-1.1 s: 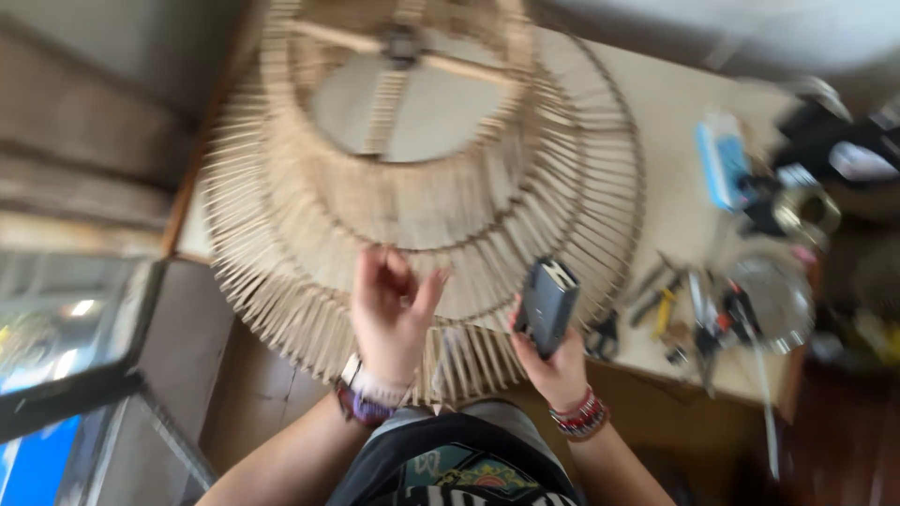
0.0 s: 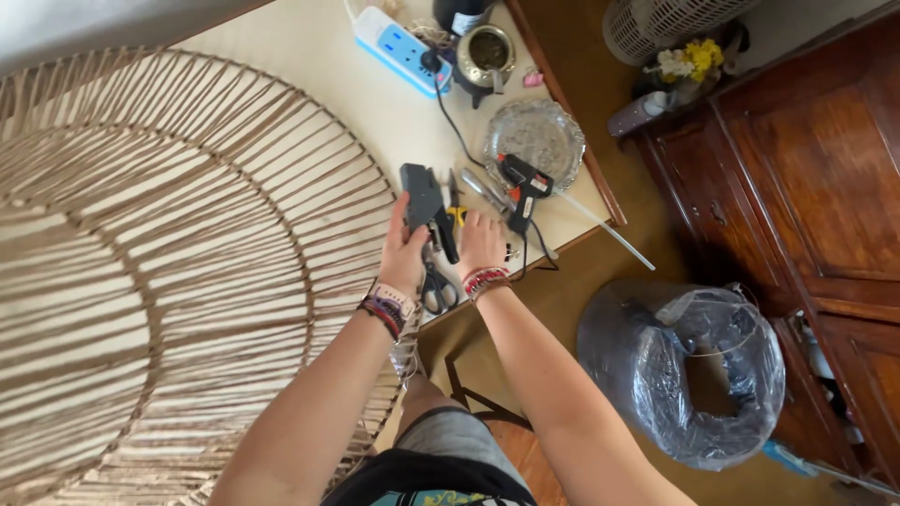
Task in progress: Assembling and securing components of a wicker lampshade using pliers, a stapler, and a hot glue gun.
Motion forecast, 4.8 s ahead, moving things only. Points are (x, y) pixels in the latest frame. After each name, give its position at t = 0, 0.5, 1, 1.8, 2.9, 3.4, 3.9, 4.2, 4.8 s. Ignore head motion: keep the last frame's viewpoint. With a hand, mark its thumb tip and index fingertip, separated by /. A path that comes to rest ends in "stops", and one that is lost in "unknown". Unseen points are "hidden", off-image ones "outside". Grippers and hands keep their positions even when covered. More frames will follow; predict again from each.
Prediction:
dark grey stapler: (426, 205) (464, 207) (466, 227) stops
yellow and black needle-nose pliers: (456, 208) (513, 260) (432, 339) outside outside outside outside outside (106, 461)
left hand: (424, 231)/(405, 197) (466, 233)/(449, 196) (422, 288)/(442, 273) outside outside outside outside outside outside
right hand: (466, 234)/(469, 223) (509, 297)/(509, 280) (439, 360)/(423, 337) outside outside (98, 440)/(79, 421) (50, 456)/(46, 448) (44, 460)/(39, 461) (196, 430)/(171, 404)

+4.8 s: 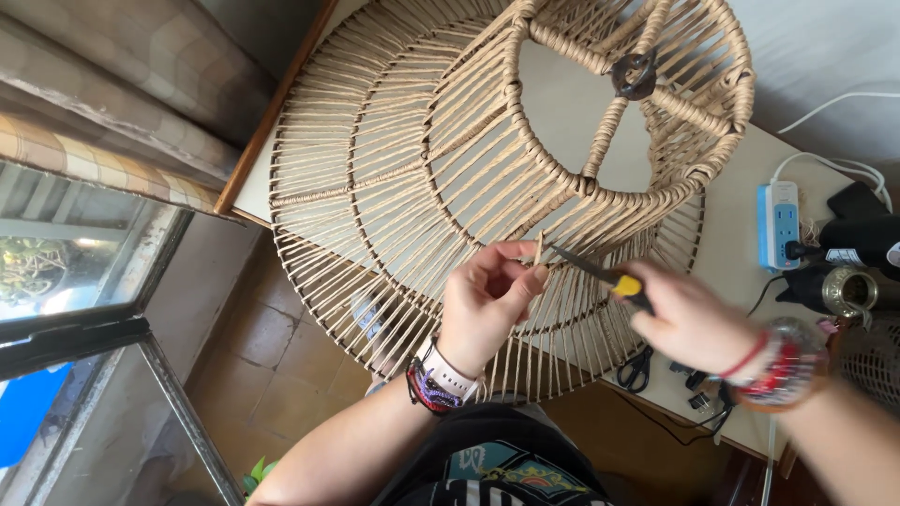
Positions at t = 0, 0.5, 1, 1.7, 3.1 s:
yellow and black needle-nose pliers: (613, 280) (545, 283) (546, 276) (649, 376) (670, 340)
black hot glue gun: (728, 398) (728, 398) (728, 398) (728, 398) (800, 381)
left hand: (542, 275)/(542, 259) (537, 264)/(539, 267) (527, 257)/(534, 264) (706, 408)/(714, 350) (707, 374)/(709, 363)
right hand: (633, 313)/(615, 279) (543, 316)/(519, 282) (542, 304)/(525, 307) (638, 400)/(644, 393) (780, 396)/(783, 398)

